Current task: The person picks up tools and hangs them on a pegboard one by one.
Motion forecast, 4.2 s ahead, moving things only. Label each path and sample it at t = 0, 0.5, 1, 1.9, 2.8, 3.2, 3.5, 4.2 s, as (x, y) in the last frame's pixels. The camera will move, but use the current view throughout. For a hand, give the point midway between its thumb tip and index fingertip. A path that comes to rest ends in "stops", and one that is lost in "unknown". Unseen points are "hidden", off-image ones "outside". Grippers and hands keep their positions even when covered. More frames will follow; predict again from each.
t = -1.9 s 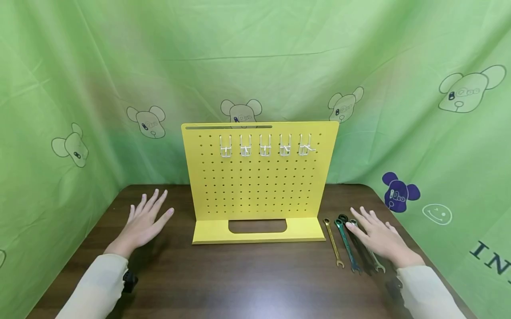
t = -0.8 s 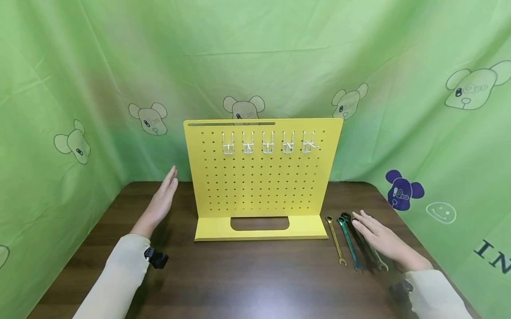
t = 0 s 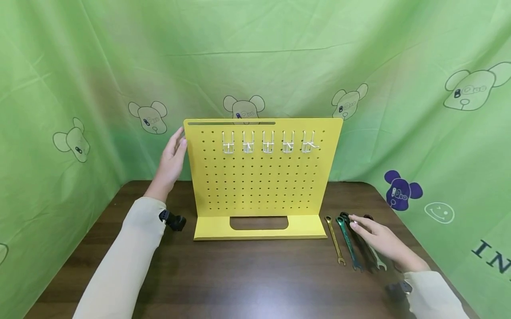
left hand: (198, 132) (200, 121) stops
right hand: (364, 220) (358, 226) (352, 232) (347, 240) (351, 241) (351, 242) (350, 241) (345, 235)

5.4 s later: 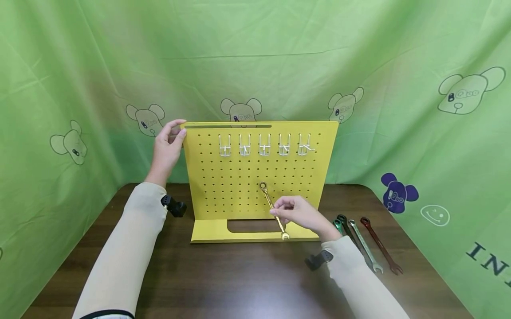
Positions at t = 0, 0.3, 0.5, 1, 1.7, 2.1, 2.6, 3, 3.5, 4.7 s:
gold combination wrench: (274, 211) (260, 200) (250, 194) (236, 182) (234, 179) (230, 174) (228, 173) stops
right hand: (285, 213) (271, 202) (262, 197) (248, 185) (245, 180) (242, 176) (240, 174) (243, 174) (250, 176) (301, 202)

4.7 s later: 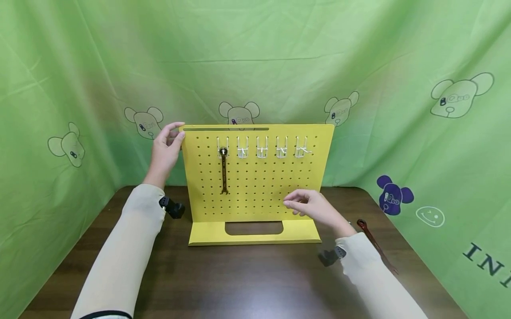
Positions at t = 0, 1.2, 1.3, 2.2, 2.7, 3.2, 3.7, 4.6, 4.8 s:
green combination wrench: (342, 246) (342, 246) (342, 246) (342, 247) (341, 246) (343, 247) (345, 245) (325, 229) (316, 224)
right hand: (298, 203) (351, 232) (352, 235) (354, 245) (356, 247) (354, 245) (356, 243) (335, 226) (326, 223)

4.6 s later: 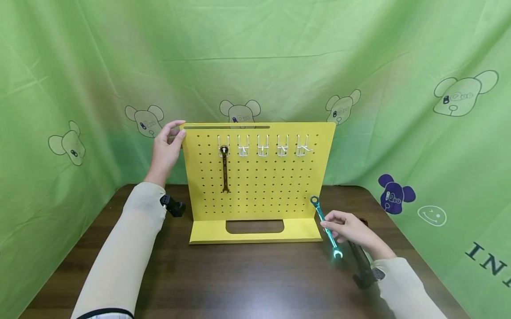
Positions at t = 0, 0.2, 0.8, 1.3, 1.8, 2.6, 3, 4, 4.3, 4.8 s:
green combination wrench: (326, 228) (317, 223) (288, 211) (267, 196) (255, 183) (249, 179) (246, 176) stops
right hand: (336, 225) (327, 222) (299, 210) (278, 195) (265, 182) (260, 178) (257, 176) (260, 177) (264, 180) (276, 184)

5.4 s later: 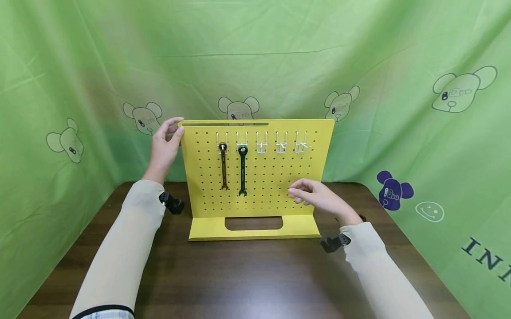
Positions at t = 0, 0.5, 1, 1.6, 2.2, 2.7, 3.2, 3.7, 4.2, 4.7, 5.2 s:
black combination wrench: (350, 240) (350, 240) (350, 240) (350, 240) (350, 240) (351, 241) (350, 240) (352, 240) (352, 239) (352, 232) (346, 226)
right hand: (304, 191) (329, 201) (347, 215) (360, 230) (361, 233) (359, 235) (359, 234) (360, 234) (359, 233) (359, 227) (353, 220)

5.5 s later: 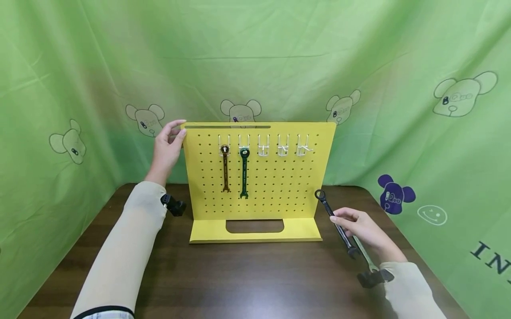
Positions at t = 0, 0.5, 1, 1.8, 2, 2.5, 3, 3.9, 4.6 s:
black combination wrench: (336, 223) (312, 210) (294, 196) (275, 181) (274, 181) (271, 179) (264, 175) stops
right hand: (345, 217) (322, 205) (304, 192) (285, 177) (285, 177) (282, 176) (277, 173) (284, 180) (299, 193)

